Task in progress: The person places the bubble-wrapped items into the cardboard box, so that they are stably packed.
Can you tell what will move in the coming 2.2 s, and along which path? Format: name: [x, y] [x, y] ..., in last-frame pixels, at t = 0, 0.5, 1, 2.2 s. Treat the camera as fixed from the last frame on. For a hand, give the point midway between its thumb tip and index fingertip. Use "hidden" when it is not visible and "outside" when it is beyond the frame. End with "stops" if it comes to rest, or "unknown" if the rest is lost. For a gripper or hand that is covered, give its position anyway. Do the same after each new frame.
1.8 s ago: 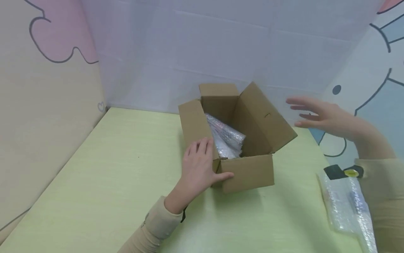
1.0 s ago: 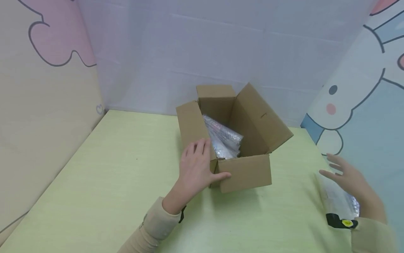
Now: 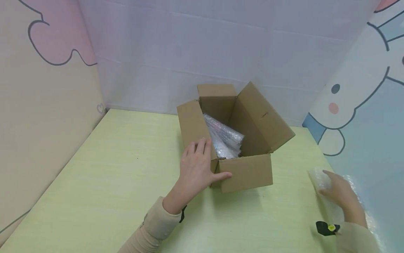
bubble-wrapped pale pinkish item: [330, 197] [322, 191] [335, 173] hidden
right hand: [321, 180] [313, 178] [324, 160] unknown

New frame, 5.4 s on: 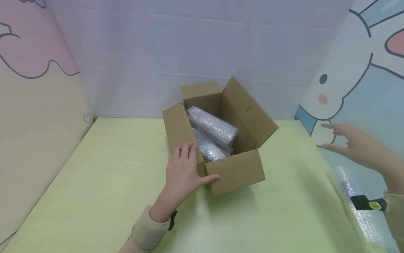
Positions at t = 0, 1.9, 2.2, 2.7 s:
bubble-wrapped blue item: [360, 210] hidden [340, 132] [297, 90]

